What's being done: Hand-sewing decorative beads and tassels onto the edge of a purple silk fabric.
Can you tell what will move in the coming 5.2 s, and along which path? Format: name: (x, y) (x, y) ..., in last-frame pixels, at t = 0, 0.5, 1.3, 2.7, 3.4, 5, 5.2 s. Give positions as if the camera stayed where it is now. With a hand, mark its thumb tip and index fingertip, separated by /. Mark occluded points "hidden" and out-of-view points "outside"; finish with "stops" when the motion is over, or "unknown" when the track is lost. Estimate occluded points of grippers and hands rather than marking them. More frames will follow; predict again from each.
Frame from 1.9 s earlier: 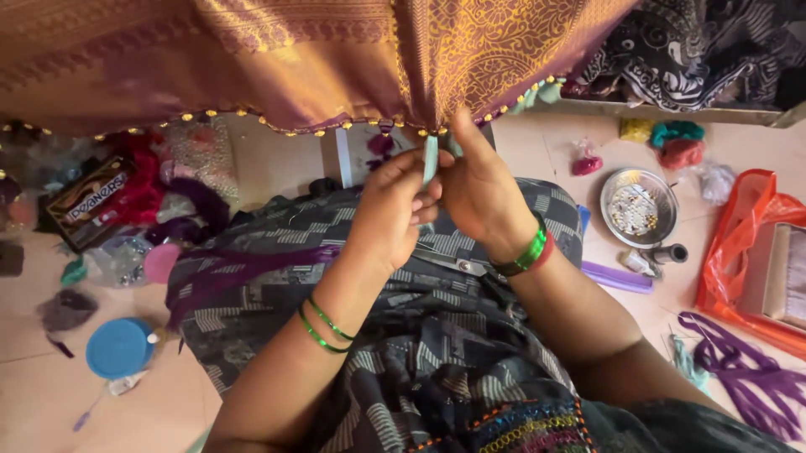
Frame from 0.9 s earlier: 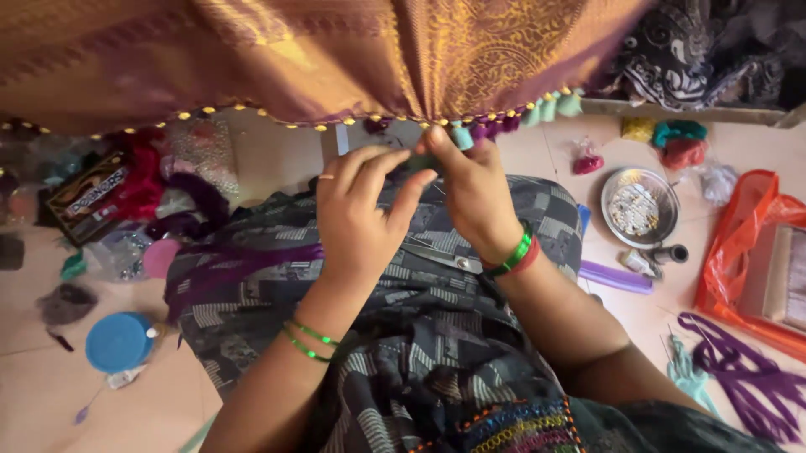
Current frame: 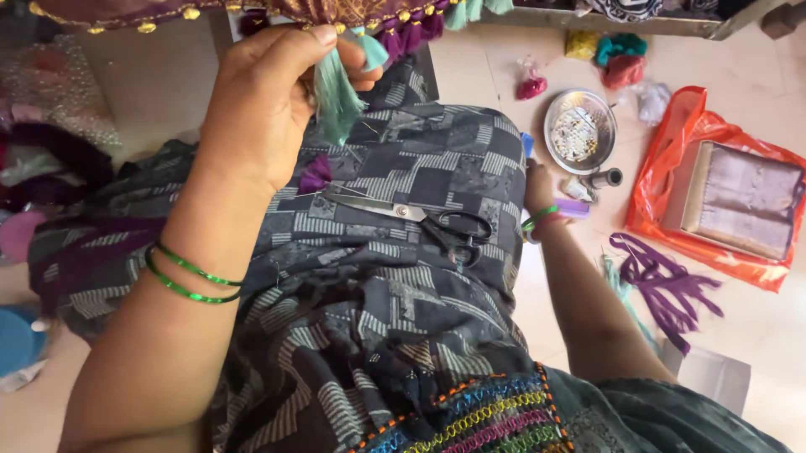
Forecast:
purple and gold silk fabric: (302, 10) outside outside outside outside outside outside
mint green thread bundle: (335, 98) (322, 95) (339, 74) (354, 89) (359, 108) hidden (383, 76)
blue comb: (528, 146) (497, 86) (453, 58) (358, 254) stops
left hand: (322, 37)/(352, 54) (323, 17)/(350, 34) (338, 31)/(357, 56) (349, 85)/(352, 83) (352, 73)/(364, 93) (367, 82)/(378, 71) (368, 79)/(377, 68)
right hand: (525, 171)/(527, 163) (548, 102)/(541, 87) (427, 79)/(398, 66) (363, 117)/(366, 96) (365, 125)/(352, 136) outside outside

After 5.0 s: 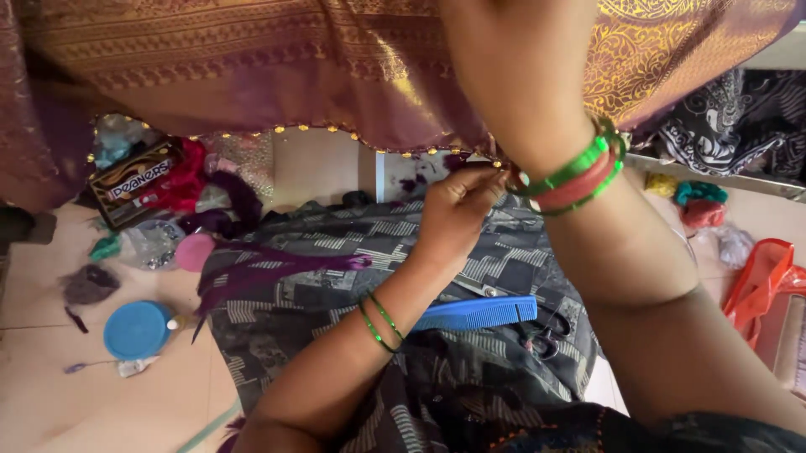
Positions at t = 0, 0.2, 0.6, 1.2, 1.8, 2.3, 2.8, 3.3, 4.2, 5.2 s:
purple and gold silk fabric: (403, 69) (425, 80) (439, 88) (436, 91) (439, 93) (429, 91) (419, 76) (409, 82) (417, 87) (436, 84)
mint green thread bundle: hidden (520, 178) (511, 198) (509, 200) (507, 202) (501, 190) (473, 189) (444, 188) hidden (429, 203)
left hand: (505, 179)/(512, 173) (509, 178)/(515, 172) (500, 171)/(515, 171) (496, 188)/(512, 184) (494, 177)/(508, 177) (485, 184)/(487, 190) (471, 184)/(475, 179) (463, 175)/(460, 166) (460, 177)/(454, 170) (465, 184)/(454, 181)
right hand: outside/(490, 4) (556, 94)/(565, 107) (626, 233)/(605, 227) (511, 239)/(490, 187) (499, 255)/(525, 203) (538, 198)/(537, 193) (474, 175)/(449, 157) (468, 141)/(458, 127) (461, 150)/(462, 142) (483, 179)/(466, 161)

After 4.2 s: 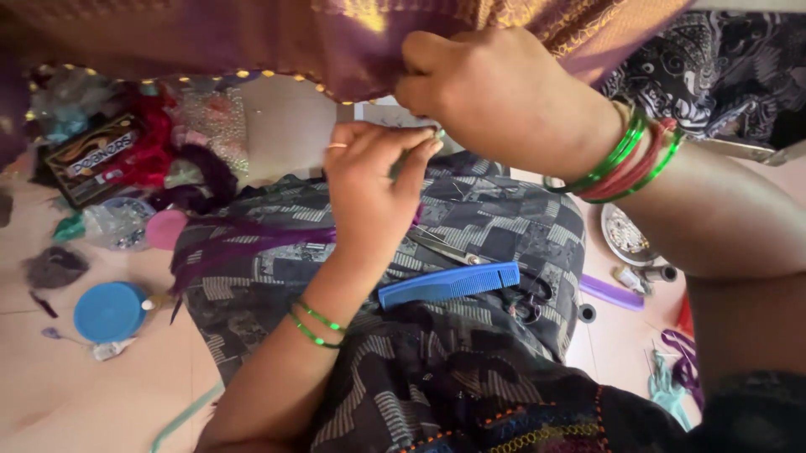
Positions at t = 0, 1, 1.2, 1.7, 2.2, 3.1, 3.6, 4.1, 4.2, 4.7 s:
purple and gold silk fabric: (384, 40) (406, 38) (411, 32) (400, 47) (404, 46) (397, 47) (394, 48) (398, 50) (401, 46) (421, 44)
mint green thread bundle: hidden (404, 173) (419, 165) (458, 144) (454, 163) (459, 138) (445, 161) (453, 139) (453, 134) (460, 141)
left hand: (435, 143)/(428, 135) (441, 151)/(429, 147) (433, 138)/(435, 132) (450, 156)/(447, 136) (448, 143)/(435, 141) (464, 165)/(461, 167) (441, 146)/(433, 143) (461, 161)/(457, 153) stops
right hand: (436, 112)/(436, 102) (460, 143)/(440, 123) (445, 116)/(443, 107) (467, 141)/(469, 140) (472, 143)/(469, 145) (471, 141)/(467, 141) (463, 144)/(466, 139) (470, 146)/(477, 139) (479, 160)/(479, 151) (496, 163)/(474, 132)

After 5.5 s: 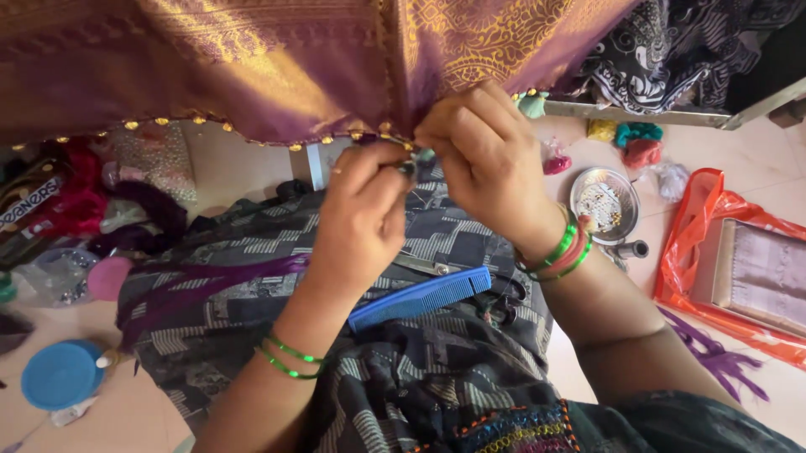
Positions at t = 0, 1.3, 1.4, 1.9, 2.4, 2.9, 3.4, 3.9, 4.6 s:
purple and gold silk fabric: (346, 65) (342, 56) (336, 51) (331, 67) (325, 66) (341, 60) (346, 64) (341, 72) (354, 76)
mint green thread bundle: (416, 164) (400, 189) (397, 178) (372, 191) (388, 194) (378, 173) (408, 187) (391, 163) (403, 149)
black-handled scissors: (442, 269) (442, 269) (442, 269) (442, 269) (442, 269) (442, 269) (442, 269) (442, 269) (541, 293)
left hand: (404, 181)/(401, 175) (381, 139)/(371, 146) (384, 143)/(373, 148) (412, 175)/(407, 162) (381, 164)/(374, 161) (424, 168)/(413, 161) (391, 154)/(384, 162) (397, 182)/(393, 181) (411, 152)/(402, 146)
right hand: (429, 135)/(427, 132) (447, 164)/(414, 153) (440, 158)/(424, 146) (428, 168)/(421, 154) (405, 172)/(388, 149) (436, 173)/(431, 150) (444, 151)/(456, 149) (443, 263)/(438, 257) (556, 324)/(549, 317)

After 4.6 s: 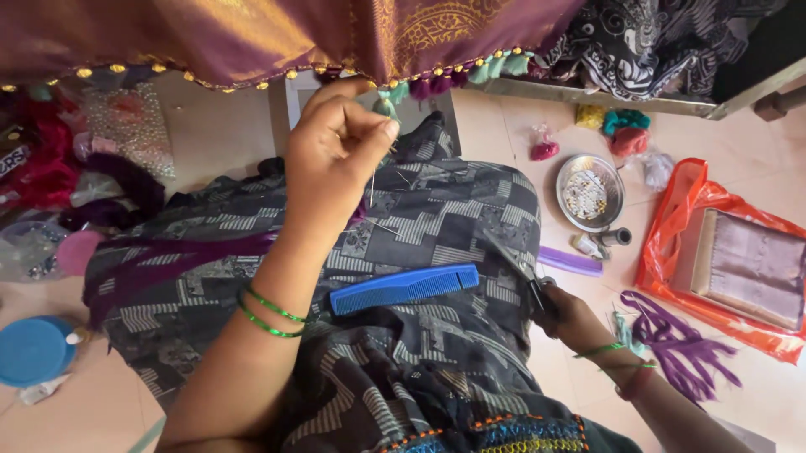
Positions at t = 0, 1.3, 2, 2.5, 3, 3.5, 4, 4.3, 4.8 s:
purple and gold silk fabric: (327, 35) (301, 31) (307, 31) (325, 8) stops
mint green thread bundle: (384, 120) (368, 135) (384, 123) (364, 143) (468, 175) (428, 188) (398, 145) (491, 86) (476, 140)
black-handled scissors: (529, 277) (539, 168) (453, 111) (486, 139) (479, 176) (472, 210) (466, 241) stops
left hand: (391, 123)/(383, 117) (386, 87)/(391, 83) (383, 114)/(393, 112) (366, 118)/(372, 120) (470, 160)/(486, 163) (418, 172)/(441, 179) (352, 140)/(356, 130) (371, 169)/(358, 163) (355, 190)/(355, 169)
right hand: (544, 310)/(538, 302) (559, 237)/(573, 204) (499, 185)/(528, 132) (523, 196)/(538, 173) (448, 248)/(442, 222) (419, 199)/(380, 216) (450, 115)/(446, 112) (439, 123)/(440, 119) (595, 84)/(597, 75)

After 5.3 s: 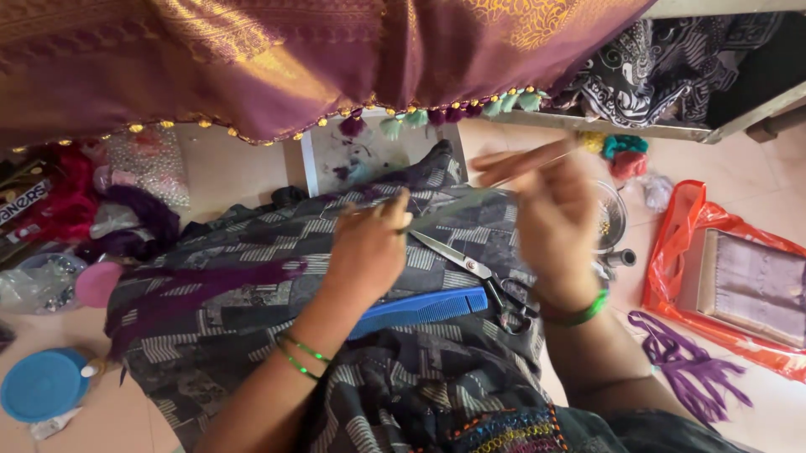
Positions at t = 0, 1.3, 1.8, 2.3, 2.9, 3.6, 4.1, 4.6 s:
purple and gold silk fabric: (346, 57) (367, 48) (343, 57) (337, 67) (334, 79) stops
mint green thread bundle: (460, 204) (562, 135) (458, 214) (438, 212) hidden hidden hidden hidden
left hand: (402, 229)/(407, 192) (397, 141)/(386, 117) (424, 254)/(413, 248) (385, 121)/(396, 117) (407, 164)/(411, 168) (403, 170)/(400, 161) stops
right hand: (516, 179)/(514, 180) (611, 129)/(611, 122) (541, 161)/(535, 163) (440, 180)/(443, 176) (416, 167)/(413, 154) (460, 177)/(441, 162) (441, 174)/(434, 161) (439, 173)/(444, 153)

